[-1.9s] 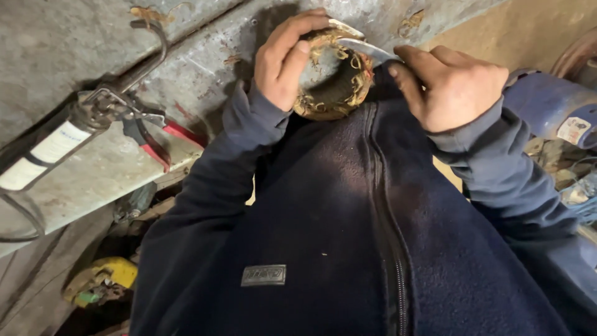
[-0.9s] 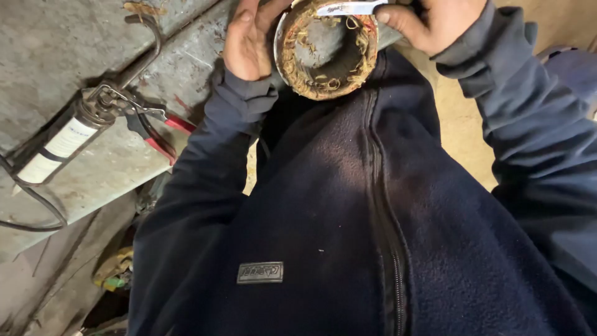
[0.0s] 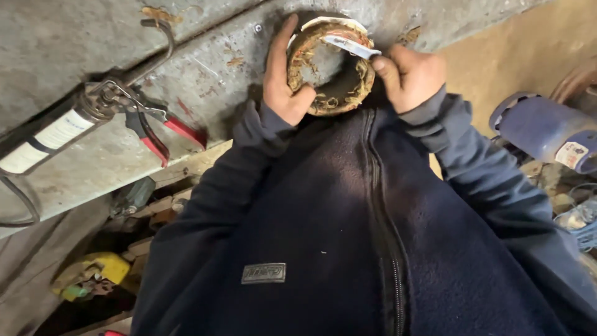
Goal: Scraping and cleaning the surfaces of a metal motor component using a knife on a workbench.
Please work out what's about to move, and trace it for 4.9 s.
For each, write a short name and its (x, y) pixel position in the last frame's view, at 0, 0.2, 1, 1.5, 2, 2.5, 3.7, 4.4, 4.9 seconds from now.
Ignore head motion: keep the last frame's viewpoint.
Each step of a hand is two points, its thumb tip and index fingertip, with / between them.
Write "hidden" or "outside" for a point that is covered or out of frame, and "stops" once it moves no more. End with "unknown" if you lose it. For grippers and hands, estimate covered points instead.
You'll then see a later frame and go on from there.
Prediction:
round motor stator with copper windings: (329, 66) (331, 67) (336, 87) (330, 85) (330, 92) (329, 87) (356, 102) (358, 87) (365, 89)
black-handled knife: (368, 53) (367, 57) (394, 60) (392, 79) (389, 77) (384, 73) (415, 89) (418, 88) (423, 97)
left hand: (304, 85)/(292, 23) (303, 82)/(295, 23) (306, 84)/(344, 30) (309, 71)/(351, 10) (307, 81)/(350, 2) (309, 80)/(343, 4) (370, 79)/(377, 61) (354, 70)/(358, 65) (358, 78)/(365, 47)
right hand: (373, 63)/(384, 69) (375, 66)/(386, 76) (399, 70)/(413, 70) (400, 106)/(403, 92) (396, 99)/(399, 92) (389, 98)/(391, 92) (419, 109)/(424, 101) (419, 113)/(424, 105) (433, 115)/(431, 99)

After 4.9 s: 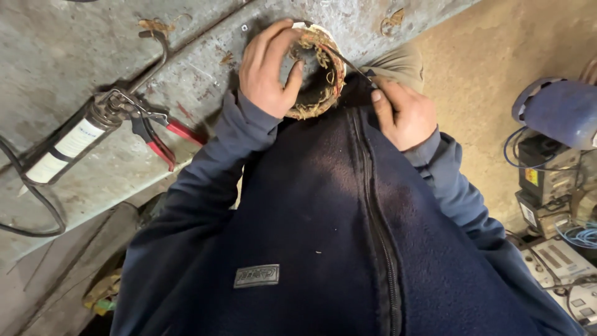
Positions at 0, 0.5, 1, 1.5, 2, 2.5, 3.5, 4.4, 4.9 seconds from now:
round motor stator with copper windings: (304, 71) (304, 72) (304, 75) (309, 83) (305, 75) (300, 75) (303, 79) (291, 75) (301, 77)
black-handled knife: (365, 77) (353, 67) (370, 65) (341, 41) (377, 98) (367, 107) (374, 81) (379, 83) (348, 74)
left hand: (297, 62)/(294, 30) (282, 66)/(280, 18) (297, 62)/(299, 53) (303, 73)/(303, 61) (306, 73)/(309, 45) (303, 80)/(319, 55) (336, 70)/(335, 55) outside (297, 60)/(309, 40)
right hand: (377, 94)/(374, 80) (372, 85)/(369, 67) (358, 83)/(371, 77) (337, 49)/(345, 43) (390, 110)/(386, 106) (380, 119)/(377, 114) (381, 93)/(372, 97) (371, 99)/(380, 101) (337, 92)/(349, 84)

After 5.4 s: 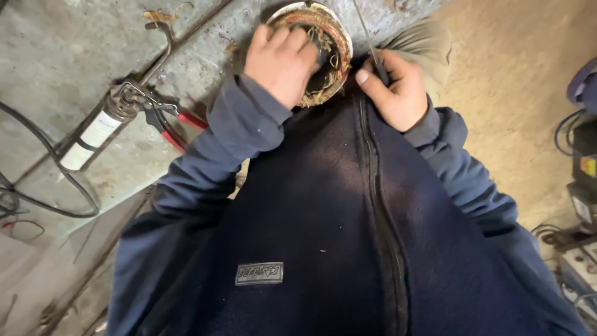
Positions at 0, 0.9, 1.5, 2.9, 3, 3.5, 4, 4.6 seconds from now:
round motor stator with copper windings: (310, 54) (282, 45) (284, 50) (285, 46) (284, 45) (282, 36) (278, 37) (280, 30)
black-handled knife: (374, 53) (359, 69) (364, 76) (366, 80) (364, 85) (359, 94) (349, 81) (337, 70)
left hand: (310, 63)/(307, 52) (296, 63)/(297, 57) (308, 67)/(301, 67) (312, 63)/(304, 69) (310, 60)/(304, 65) (317, 57)/(308, 56) (298, 36)/(292, 45) (306, 33)/(302, 34)
right hand: (360, 77)/(367, 77) (357, 87)/(364, 81) (360, 92)/(367, 84) (364, 96)/(370, 88) (364, 99)/(369, 88) (365, 109)/(366, 91) (360, 100)/(355, 71) (357, 92)/(348, 59)

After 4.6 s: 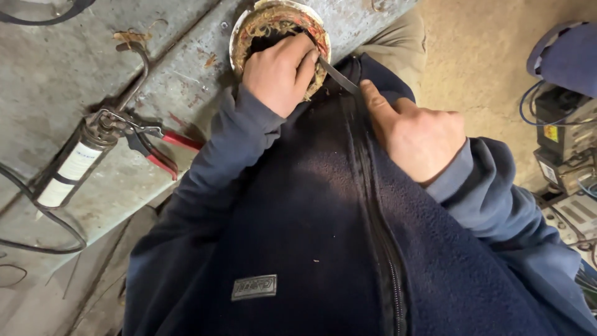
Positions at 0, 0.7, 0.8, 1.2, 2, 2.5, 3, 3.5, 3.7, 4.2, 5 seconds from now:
round motor stator with copper windings: (281, 47) (274, 37) (275, 37) (274, 33) (270, 32) (262, 33) (263, 33) (254, 31) (254, 30) (250, 28) (267, 33)
black-handled knife: (354, 90) (350, 88) (349, 88) (347, 82) (344, 85) (334, 79) (315, 52) (305, 42) (303, 53) (303, 53) (385, 44)
left hand: (315, 52)/(309, 53) (312, 53)/(303, 54) (312, 53)/(303, 54) (312, 56)/(304, 54) (276, 49)/(269, 47) (293, 48)/(296, 33) (293, 50)/(293, 41) (299, 57)/(291, 49) (297, 59)/(290, 48) (292, 54)/(282, 50) (306, 49)/(298, 45)
right hand: (380, 111)/(366, 77) (372, 118)/(359, 78) (371, 116)/(359, 77) (368, 110)/(360, 71) (363, 112)/(350, 73) (361, 106)/(344, 69) (340, 70)/(349, 59) (322, 52)/(310, 40) (325, 64)/(311, 35) (316, 71)/(307, 44) (369, 75)/(383, 65)

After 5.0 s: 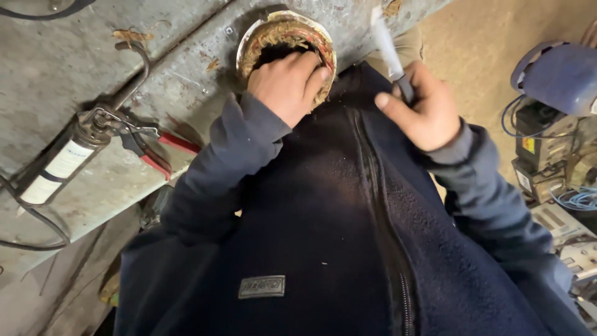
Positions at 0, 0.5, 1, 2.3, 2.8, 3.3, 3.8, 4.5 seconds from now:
round motor stator with copper windings: (286, 56) (302, 68) (303, 66) (279, 58) (267, 60) (253, 62) (243, 68) (267, 68)
black-handled knife: (396, 73) (374, 57) (370, 50) (365, 95) (331, 107) (301, 92) (333, 94) (381, 96)
left hand: (324, 73)/(315, 69) (335, 78)/(331, 74) (334, 88)/(329, 86) (302, 74)/(297, 69) (299, 78)/(289, 77) (293, 92)/(282, 84) (276, 83)/(269, 82) (136, 80)/(127, 68)
right hand: (380, 100)/(393, 92) (351, 73)/(351, 71) (354, 64)/(352, 64) (376, 123)/(373, 78) (348, 126)/(351, 105) (313, 96)/(324, 85) (295, 99)/(295, 89) (384, 123)/(387, 109)

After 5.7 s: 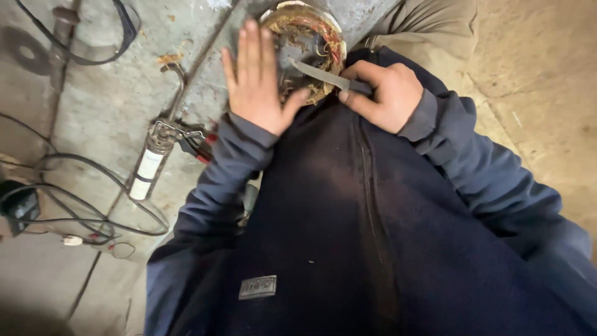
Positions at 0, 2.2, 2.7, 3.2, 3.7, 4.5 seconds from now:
round motor stator with copper windings: (301, 53) (231, 60) (274, 72) (279, 101) stops
black-handled knife: (341, 83) (369, 30) outside (254, 33) stops
left hand: (300, 79)/(258, 30) (210, 62)/(207, 63) (243, 97)/(237, 95) (255, 101)/(229, 75) (253, 95)/(231, 75) (263, 117)/(256, 111)
right hand: (344, 95)/(344, 82) (378, 52)/(371, 46) outside (271, 103)/(245, 106) (274, 91)/(266, 88) (273, 91)/(266, 89)

